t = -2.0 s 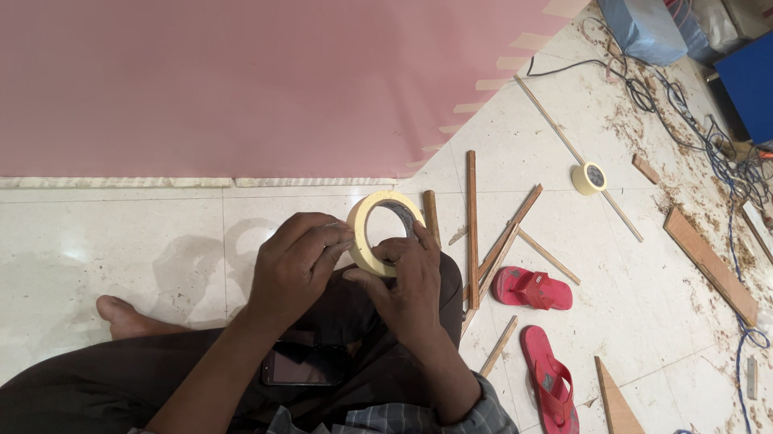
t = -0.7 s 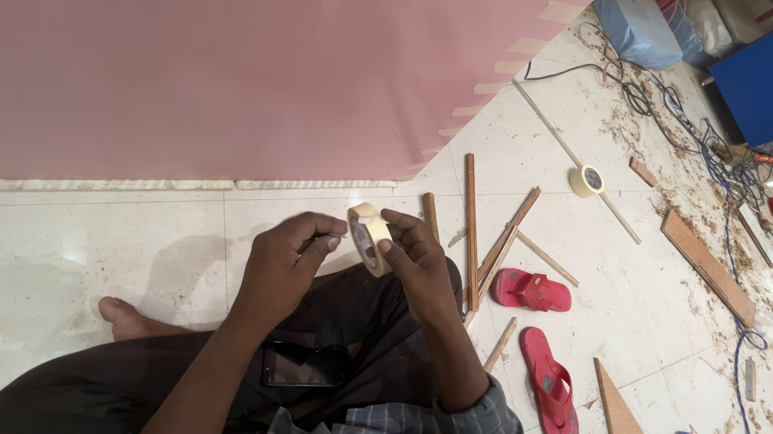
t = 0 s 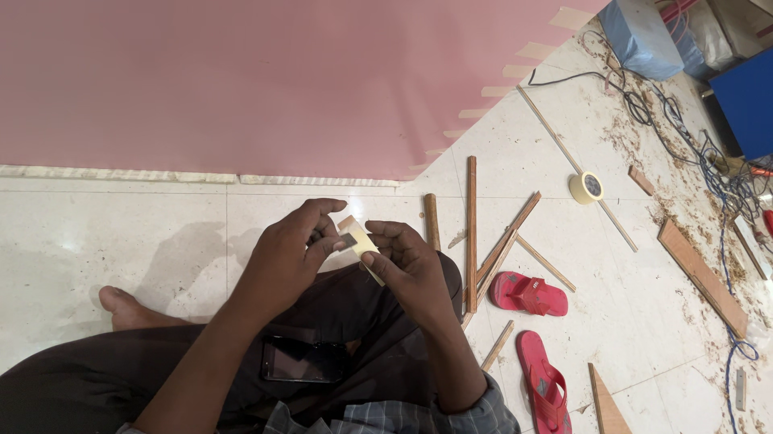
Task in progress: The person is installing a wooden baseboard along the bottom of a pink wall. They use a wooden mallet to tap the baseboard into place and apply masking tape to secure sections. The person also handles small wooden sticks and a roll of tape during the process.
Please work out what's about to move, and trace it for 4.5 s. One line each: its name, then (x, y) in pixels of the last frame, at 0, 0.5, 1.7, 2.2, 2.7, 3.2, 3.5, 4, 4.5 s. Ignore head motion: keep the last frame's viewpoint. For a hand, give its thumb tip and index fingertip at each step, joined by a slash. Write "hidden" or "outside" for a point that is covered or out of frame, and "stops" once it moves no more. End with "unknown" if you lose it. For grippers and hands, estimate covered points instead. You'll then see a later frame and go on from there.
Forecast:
narrow masking tape roll: (364, 250) (359, 242) (361, 218) (352, 240) (340, 267) (341, 264) (341, 259) (346, 246) (350, 276)
left hand: (342, 241)/(341, 208) (338, 241)/(339, 218) (336, 231)/(327, 229) (334, 227)/(326, 226) (343, 237)/(333, 230) (349, 242)/(337, 227) (349, 240)/(341, 233) (357, 239)/(349, 226) (357, 244)/(355, 231)
right hand: (367, 255)/(370, 226) (358, 268)/(361, 231) (364, 254)/(359, 228) (350, 264)/(356, 223) (349, 250)/(345, 233) (354, 242)/(354, 237) (360, 241)/(357, 237) (364, 241)/(363, 230) (371, 239)/(372, 233)

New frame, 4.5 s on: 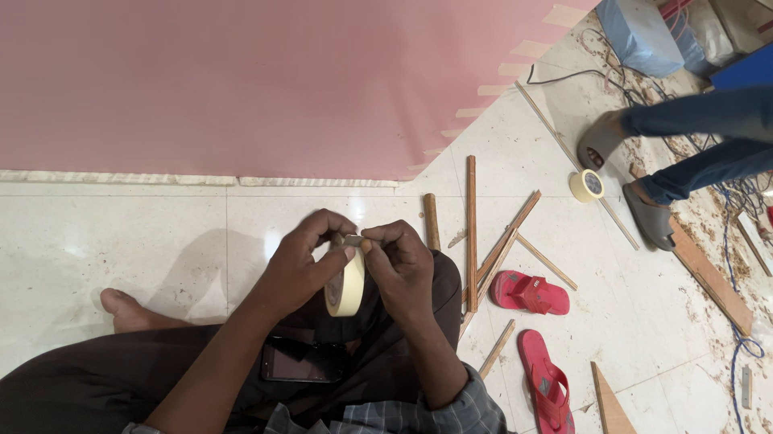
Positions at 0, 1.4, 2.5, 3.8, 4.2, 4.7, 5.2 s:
narrow masking tape roll: (344, 282) (338, 300) (354, 291) (344, 304) (352, 295) (352, 295) (344, 296)
small metal blade: (351, 240) (352, 243) (364, 245) (358, 253) (365, 250) stops
left hand: (352, 249)/(349, 236) (349, 246)/(357, 250) (366, 253)/(351, 219) (353, 249)/(362, 257) (361, 256)/(365, 255) (360, 257)/(362, 252) (354, 255)/(357, 255)
right hand: (366, 244)/(366, 238) (359, 255)/(360, 245) (375, 247)/(374, 240) (374, 267)/(363, 254) (376, 256)/(376, 246) (377, 251)/(378, 245) (382, 253)/(379, 227)

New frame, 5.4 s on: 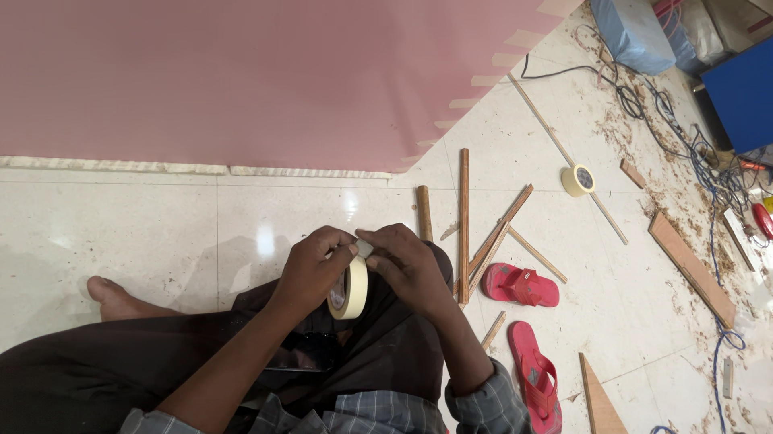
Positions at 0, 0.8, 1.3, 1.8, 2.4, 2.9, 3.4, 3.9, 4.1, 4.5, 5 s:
narrow masking tape roll: (347, 287) (339, 294) (336, 292) (331, 297) (340, 295) (337, 294) (340, 291) (340, 294) (345, 295) (339, 290) (346, 292)
left hand: (353, 248)/(354, 250) (369, 260)/(366, 258) (363, 253)/(359, 267) (360, 259)/(357, 269) (356, 259)/(359, 265) (355, 257)/(359, 260) (358, 257)/(362, 255) (355, 259)/(359, 261) (354, 256)/(361, 259) (350, 252)/(356, 257) (359, 256)/(359, 256)
right hand: (368, 260)/(360, 232) (375, 244)/(373, 236) (373, 246)/(371, 240) (368, 255)/(368, 248) (367, 270)/(358, 251) (365, 260)/(364, 248) (367, 254)/(370, 248) (367, 253)/(372, 248) (363, 258)/(365, 250) (367, 266)/(361, 249) (369, 259)/(371, 250)

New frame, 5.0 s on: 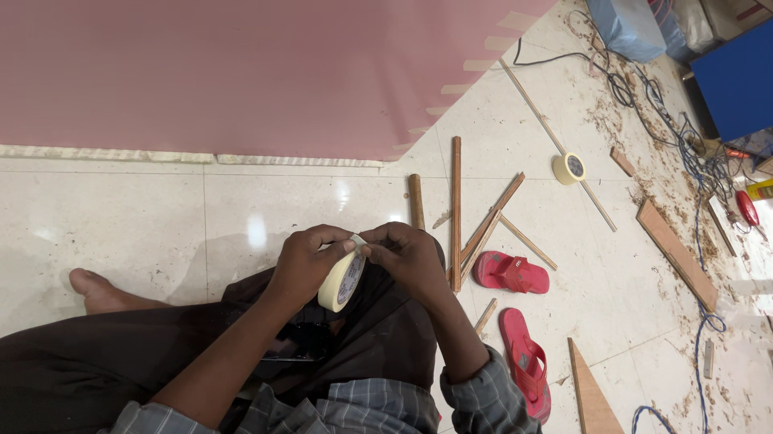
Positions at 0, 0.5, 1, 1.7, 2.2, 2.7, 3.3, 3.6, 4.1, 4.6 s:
narrow masking tape roll: (341, 280) (348, 278) (348, 287) (347, 284) (345, 280) (343, 281) (347, 288) (342, 290) (345, 290) (359, 290)
left hand: (354, 244)/(354, 244) (362, 246)/(345, 211) (358, 246)/(358, 238) (351, 239)/(365, 244) (353, 244)/(363, 241) (352, 241)/(357, 242) (358, 246)/(349, 221) (359, 247)/(356, 238) stops
right hand: (365, 247)/(366, 238) (375, 228)/(378, 224) (374, 230)/(379, 229) (366, 251)/(359, 240) (373, 243)/(367, 234) (360, 246)/(369, 226) (367, 242)/(366, 230) (370, 242)/(363, 229) (361, 250)/(358, 229) (367, 250)/(366, 237)

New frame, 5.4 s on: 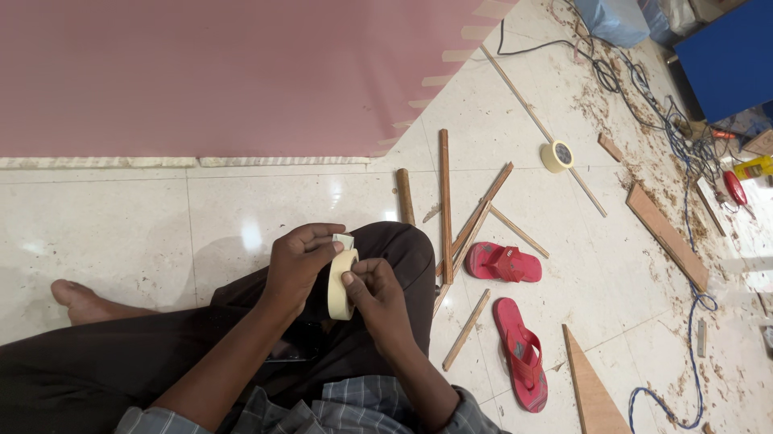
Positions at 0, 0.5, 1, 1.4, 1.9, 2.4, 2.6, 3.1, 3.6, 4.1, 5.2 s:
narrow masking tape roll: (342, 285) (350, 270) (350, 283) (351, 287) (353, 285) (346, 259) (350, 254) (348, 252) (330, 242) (313, 223) (314, 214)
small metal blade: (343, 241) (330, 236) (341, 247) (341, 247) (340, 255) (330, 250) (333, 242) (330, 239) (290, 226) (261, 189) (287, 203)
left hand: (341, 245)/(344, 230) (332, 240)/(328, 232) (331, 248)/(332, 247) (332, 256)/(334, 249) (339, 269)/(338, 254) (336, 260)/(334, 241) (338, 249)/(340, 235) (336, 243)/(335, 238) (282, 204)/(286, 208) (262, 187)/(266, 186) (278, 201)/(280, 197)
right hand: (348, 271)/(352, 268) (357, 266)/(351, 241) (358, 260)/(338, 246) (352, 249)/(337, 248) (353, 255)/(340, 246) (341, 267)/(339, 226) (342, 259)/(345, 221) (342, 245)/(341, 231) (307, 245)/(309, 245) (290, 238)/(294, 212) (292, 209)/(291, 198)

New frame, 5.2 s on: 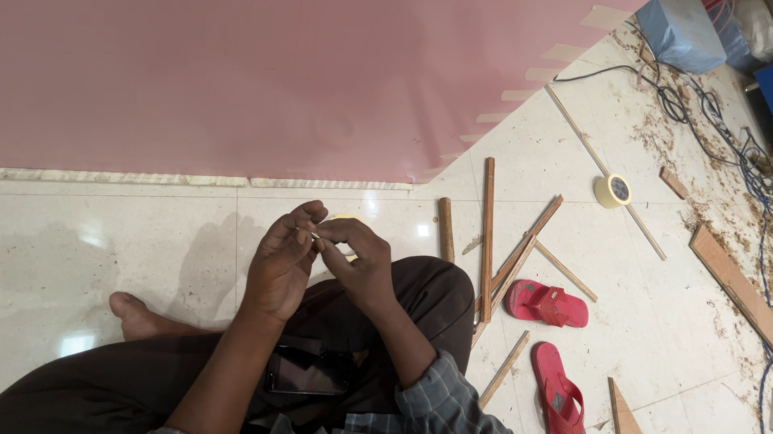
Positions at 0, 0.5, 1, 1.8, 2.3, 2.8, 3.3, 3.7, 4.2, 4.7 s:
small metal blade: (313, 235) (340, 234) (341, 257) (419, 215) (418, 189) (412, 188) (408, 186) stops
left hand: (305, 233)/(307, 229) (322, 264)/(330, 240) (334, 259)/(330, 244) (414, 215)/(407, 206) (398, 208)/(395, 188) (400, 208)/(399, 184) stops
right hand: (318, 241)/(317, 230) (344, 241)/(341, 243) (346, 262)/(350, 260) (424, 220)/(427, 214) (421, 193)/(424, 190) (417, 192)/(418, 192) (415, 189)/(415, 188) (413, 188)/(415, 186) (412, 188)/(414, 187) (408, 197)/(411, 181)

